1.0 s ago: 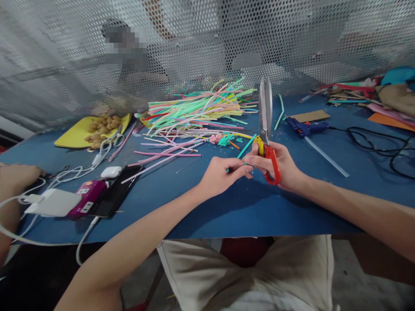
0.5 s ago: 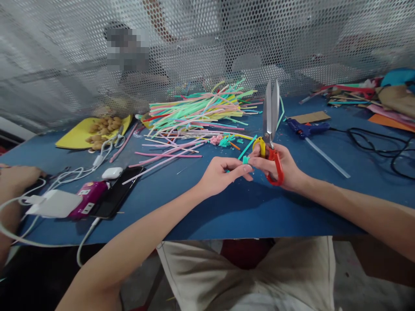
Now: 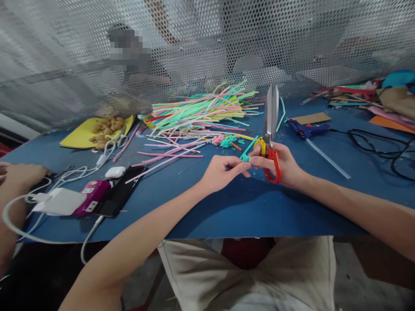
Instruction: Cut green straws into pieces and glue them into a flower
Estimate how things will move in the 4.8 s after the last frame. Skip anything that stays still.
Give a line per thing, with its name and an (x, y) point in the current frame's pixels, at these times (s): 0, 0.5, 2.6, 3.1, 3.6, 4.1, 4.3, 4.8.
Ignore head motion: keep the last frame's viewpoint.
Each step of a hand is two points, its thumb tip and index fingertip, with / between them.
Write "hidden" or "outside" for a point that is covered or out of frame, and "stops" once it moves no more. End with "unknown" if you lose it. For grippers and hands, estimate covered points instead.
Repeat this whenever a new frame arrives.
scissors with red and yellow handles: (269, 140) (265, 142) (280, 132) (276, 134) (280, 131) (280, 131) (278, 131) (284, 132)
long green straw: (245, 152) (245, 152) (245, 152) (245, 152) (245, 152) (245, 152) (241, 158) (256, 119)
small folded green straw piece: (246, 159) (246, 164) (231, 159) (225, 164) stops
left hand: (251, 165)/(248, 175) (252, 172)/(248, 181) (233, 165)/(232, 156) (226, 172)/(229, 164) (222, 162)/(229, 160) (222, 164)/(220, 165) (224, 176)/(224, 175) (234, 153)/(232, 158)
right hand: (250, 163)/(256, 155) (249, 168)/(255, 159) (277, 129)/(269, 155) (273, 130)/(262, 154) (275, 126)/(265, 150) (270, 129)/(265, 149) (263, 137)/(264, 152) (261, 144)/(259, 148)

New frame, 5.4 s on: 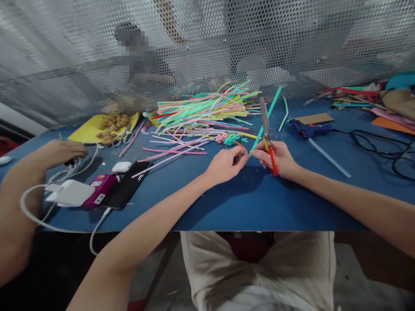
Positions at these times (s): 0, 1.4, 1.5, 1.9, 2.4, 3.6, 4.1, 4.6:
scissors with red and yellow handles: (268, 140) (278, 133) (277, 133) (271, 137) (270, 138) (266, 152) (262, 157) (261, 159)
long green straw: (266, 120) (267, 131) (266, 131) (273, 121) (269, 122) (229, 86) (255, 103) (266, 105)
left hand: (250, 157)/(247, 161) (226, 146)/(228, 142) (230, 145)/(232, 138) (251, 156)/(249, 155) (253, 156)/(251, 156) (234, 141)/(235, 140) (238, 146)/(237, 150) (242, 153)/(241, 157)
right hand: (252, 154)/(256, 155) (258, 146)/(265, 154) (257, 147)/(264, 154) (252, 153)/(259, 152) (251, 156)/(257, 153) (252, 166)/(259, 160) (252, 170)/(265, 162) (254, 176)/(263, 167)

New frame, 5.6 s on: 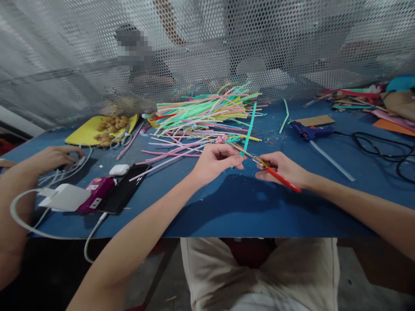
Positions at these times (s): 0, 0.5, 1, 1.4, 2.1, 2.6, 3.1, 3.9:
scissors with red and yellow handles: (262, 163) (263, 146) (256, 152) (270, 135) (285, 130) (283, 132) (281, 134) (265, 156)
long green straw: (250, 128) (252, 153) (247, 144) (257, 132) (271, 124) (267, 121) (266, 122) (262, 99)
left hand: (244, 159)/(242, 162) (234, 140)/(234, 142) (199, 120)/(200, 123) (218, 129)/(218, 131) (256, 162)/(255, 164) (257, 164)/(257, 165) (258, 164)/(257, 166) (239, 149)/(240, 151)
right hand: (254, 181)/(268, 172) (256, 159)/(269, 157) (262, 159)/(264, 157) (267, 149)/(273, 146) (258, 152)/(271, 148) (256, 154)/(271, 149) (255, 155)/(269, 151) (255, 169)/(267, 163)

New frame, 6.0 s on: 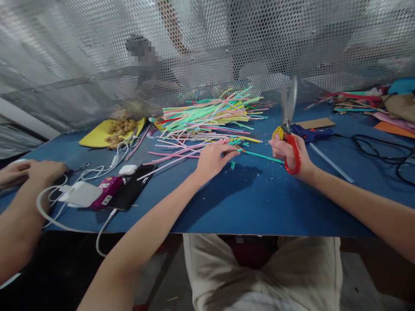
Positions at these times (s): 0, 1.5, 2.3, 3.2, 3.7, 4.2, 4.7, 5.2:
scissors with red and yellow handles: (287, 130) (308, 121) (292, 136) (287, 137) (282, 137) (269, 147) (269, 158) (267, 159)
long green straw: (261, 155) (269, 144) (278, 135) (271, 136) (269, 135) (246, 109) (265, 123) (257, 122)
left hand: (238, 153)/(238, 152) (251, 145)/(249, 145) (265, 157)/(259, 160) (261, 157)/(265, 165) (262, 162)/(263, 168) (244, 142)/(245, 146) (252, 154)/(246, 170) (252, 154)/(246, 169)
right hand: (268, 141)/(279, 146) (280, 135)/(279, 141) (263, 152)/(273, 148) (261, 151)/(270, 149) (260, 154)/(268, 150) (261, 160)/(274, 154) (262, 174)/(270, 165) (261, 175)/(270, 167)

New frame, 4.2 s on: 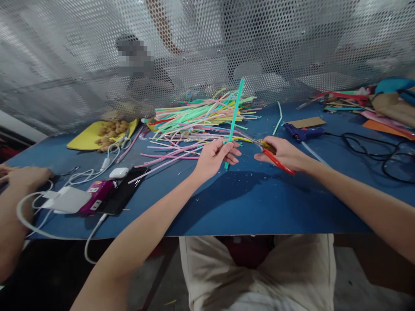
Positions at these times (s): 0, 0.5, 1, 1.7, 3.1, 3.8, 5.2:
scissors with red and yellow handles: (262, 147) (260, 159) (259, 159) (256, 157) (275, 131) (275, 131) hidden
long green straw: (237, 109) (254, 124) (247, 122) (242, 131) (240, 148) stops
left hand: (236, 142)/(238, 147) (244, 155)/(239, 170) (243, 154)/(239, 170) (242, 152)/(240, 167) (222, 150)/(216, 162) (225, 144)/(226, 151) (215, 155)/(218, 156)
right hand: (254, 159)/(267, 154) (254, 174)/(263, 164) (254, 175)/(263, 166) (260, 168)/(265, 164) (263, 141)/(273, 148) (262, 141)/(273, 149) unknown

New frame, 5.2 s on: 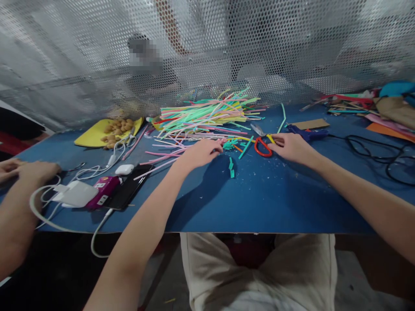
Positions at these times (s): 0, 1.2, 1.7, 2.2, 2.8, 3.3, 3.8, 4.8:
green straw flower cluster: (230, 144) (230, 144) (231, 144) (231, 128) (252, 145) (253, 148) (252, 151) (231, 116)
left hand: (219, 154)/(222, 155) (225, 157)/(233, 163) (222, 150)/(221, 147) (220, 135)/(219, 136) (238, 149)/(239, 148) (241, 153)/(242, 150) (245, 157)/(247, 149) (226, 129)/(227, 137)

